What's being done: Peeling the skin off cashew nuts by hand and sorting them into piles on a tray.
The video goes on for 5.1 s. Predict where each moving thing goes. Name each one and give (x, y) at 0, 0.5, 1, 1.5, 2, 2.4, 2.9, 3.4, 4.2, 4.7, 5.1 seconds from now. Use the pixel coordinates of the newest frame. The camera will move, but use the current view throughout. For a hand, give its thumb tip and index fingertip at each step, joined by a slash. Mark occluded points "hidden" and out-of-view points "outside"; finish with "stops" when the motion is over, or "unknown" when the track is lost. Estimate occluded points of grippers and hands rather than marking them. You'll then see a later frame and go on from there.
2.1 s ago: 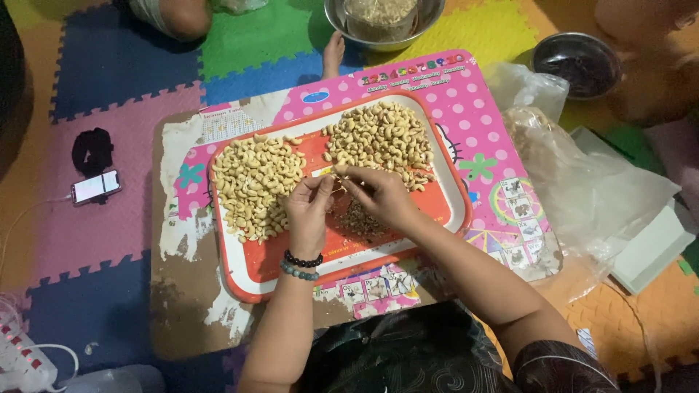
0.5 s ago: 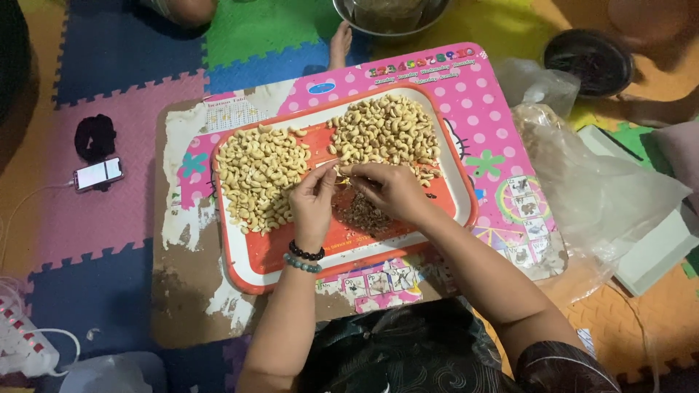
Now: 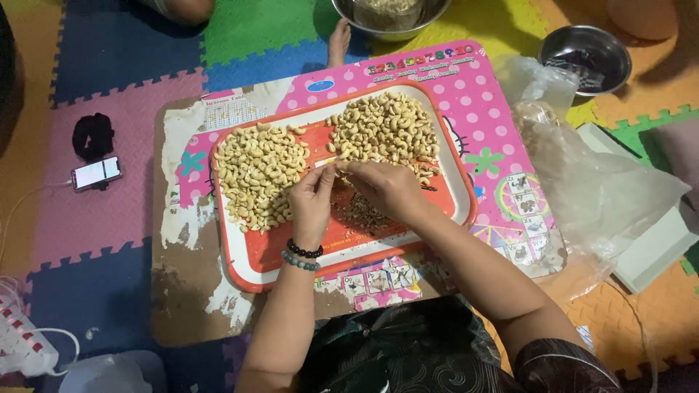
small peeling knife with thin dark handle: (388, 178) (388, 179) (433, 165) (414, 168) (395, 181) (388, 182) hidden hidden hidden (385, 184) (385, 184)
cashew nut: hidden hidden hidden (367, 153) (335, 166) stops
left hand: (328, 167)/(334, 164) (338, 170)/(343, 164) (291, 162)/(266, 147) (338, 174)/(340, 161) (332, 170)/(332, 161) (336, 169)/(335, 162) (333, 169)/(336, 160) (339, 173)/(336, 163) (341, 174)/(337, 163) (328, 169)/(335, 164) (331, 170)/(338, 163)
right hand: (354, 176)/(346, 168) (356, 173)/(346, 171) (408, 136)/(406, 105) (378, 165)/(361, 138) (359, 169)/(354, 154) (358, 177)/(350, 165) (353, 172)/(348, 163) (350, 175)/(342, 160) (350, 176)/(346, 162) (351, 180)/(346, 174) (353, 181)/(345, 171)

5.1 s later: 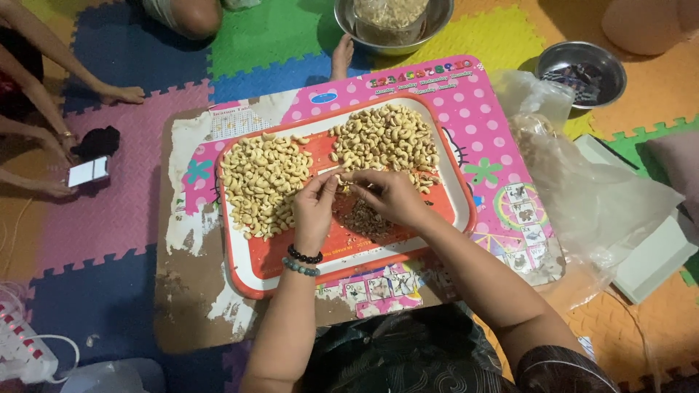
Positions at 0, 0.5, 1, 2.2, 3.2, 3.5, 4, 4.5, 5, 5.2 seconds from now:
left hand: (334, 177)/(341, 170) (334, 177)/(344, 173) (335, 180)/(345, 180) (336, 177)/(341, 185) (338, 180)/(336, 169) (343, 180)/(340, 168) (346, 181)/(344, 171) (339, 181)/(338, 169) stops

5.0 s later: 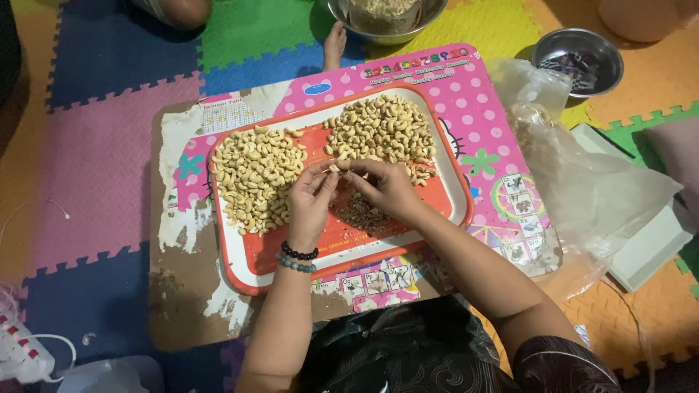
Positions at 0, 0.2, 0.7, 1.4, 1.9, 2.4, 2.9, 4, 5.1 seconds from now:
small peeling knife with thin dark handle: (382, 185) (381, 185) (381, 185) hidden hidden hidden (439, 157) hidden (398, 175)
left hand: (334, 175)/(332, 163) (334, 174)/(331, 165) (342, 177)/(336, 171) (338, 175)/(333, 174) (342, 177)/(336, 172) (334, 175)/(329, 171) (303, 167)/(286, 153) (342, 178)/(338, 160) (348, 181)/(345, 168)
right hand: (347, 176)/(344, 166) (348, 175)/(344, 165) (349, 176)/(346, 165) (351, 167)/(346, 158) (350, 170)/(348, 161) (356, 175)/(345, 169) (407, 145)/(402, 117) (360, 171)/(355, 153) (363, 177)/(353, 175)

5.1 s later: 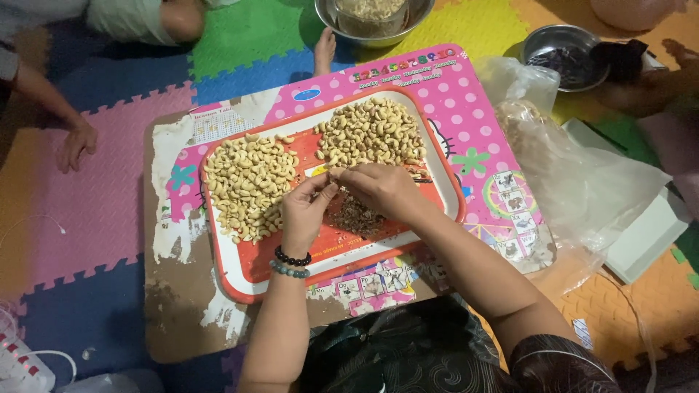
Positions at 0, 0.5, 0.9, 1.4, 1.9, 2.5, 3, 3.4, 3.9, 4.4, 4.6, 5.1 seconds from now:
small peeling knife with thin dark handle: (384, 177) (381, 182) (381, 182) (379, 182) (379, 182) (379, 183) (378, 184) (397, 174) (412, 169) (408, 173) (399, 171) (389, 175)
cashew nut: hidden hidden hidden hidden hidden hidden hidden hidden hidden hidden (374, 166) (334, 177)
left hand: (336, 185)/(333, 172) (338, 187)/(329, 171) (337, 187)/(329, 172) (332, 190)/(324, 173) (334, 186)/(326, 173) (332, 185)/(327, 180) (333, 185)/(326, 180) (323, 181)/(316, 177) (324, 179)/(320, 166) (340, 188)/(340, 176) (338, 186)/(337, 174) (330, 181)/(329, 172)
right hand: (349, 181)/(340, 178) (346, 180)/(339, 169) (348, 180)/(339, 172) (347, 188)/(337, 179) (349, 179)/(340, 168) (346, 181)/(338, 173) (344, 181)/(335, 171) (369, 155)/(362, 139) (378, 160)/(375, 140) (376, 168)/(372, 137) (362, 171)/(356, 136) (337, 188)/(336, 141)

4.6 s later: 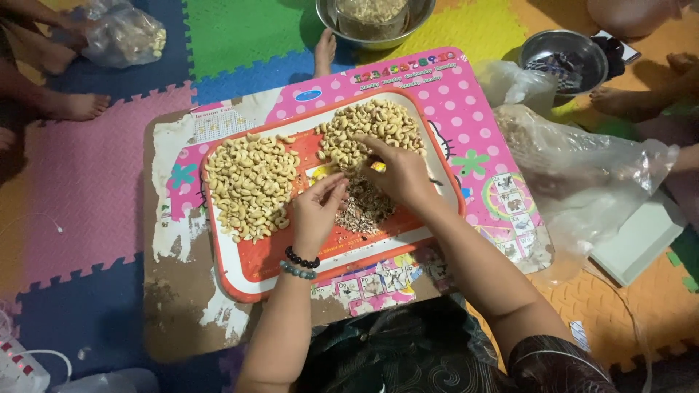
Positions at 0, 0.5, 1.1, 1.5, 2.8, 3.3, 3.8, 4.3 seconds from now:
small peeling knife with thin dark handle: (402, 171) (392, 176) (380, 181) (389, 180) (415, 166) (404, 172) (392, 177) (379, 183)
cashew nut: (377, 166) (337, 177) (334, 178) (326, 171) hidden hidden hidden hidden
left hand: (341, 185)/(340, 174) (333, 181)/(331, 172) (332, 184)/(330, 173) (322, 178)/(327, 169) (310, 176)/(301, 164) (336, 181)/(339, 174) (330, 180)/(332, 173) (330, 182)/(333, 178)
right hand: (365, 171)/(359, 136) (340, 188)/(340, 140) (345, 181)/(338, 171) (357, 170)/(351, 160) (382, 168)/(370, 148) (343, 184)/(347, 142) (346, 181)/(336, 167) (345, 184)/(337, 174)

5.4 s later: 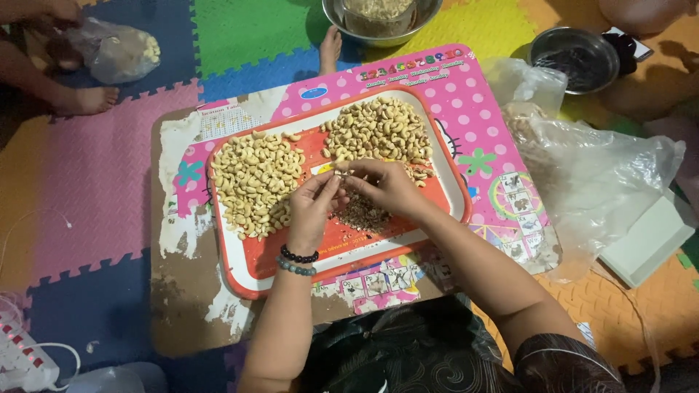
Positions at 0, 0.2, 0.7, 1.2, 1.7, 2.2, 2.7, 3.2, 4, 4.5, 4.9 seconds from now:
small peeling knife with thin dark handle: (383, 184) (383, 184) (395, 179) (407, 173) hidden hidden hidden hidden (381, 182) (394, 175) (393, 175)
cashew nut: (339, 172) (341, 176) (339, 178) (339, 174) (337, 175) (339, 174) (335, 174) (334, 173) (337, 176) (319, 172) hidden
left hand: (336, 179)/(337, 173) (338, 181)/(340, 176) (336, 183)/(339, 178) (332, 177)/(342, 173) (334, 180)/(337, 174) (335, 180)/(336, 174) (333, 179)/(334, 166) (332, 179)/(332, 169) (336, 178)/(335, 171) (321, 176)/(319, 164) (340, 187)/(339, 172)
right hand: (347, 181)/(342, 170) (352, 182)/(345, 174) (349, 183)/(344, 175) (380, 145)/(379, 132) (350, 182)/(345, 171) (351, 176)/(345, 169) (350, 176)/(345, 164) (348, 180)/(342, 167) (348, 182)/(344, 174) (359, 175)/(348, 164) (360, 179)/(350, 155)

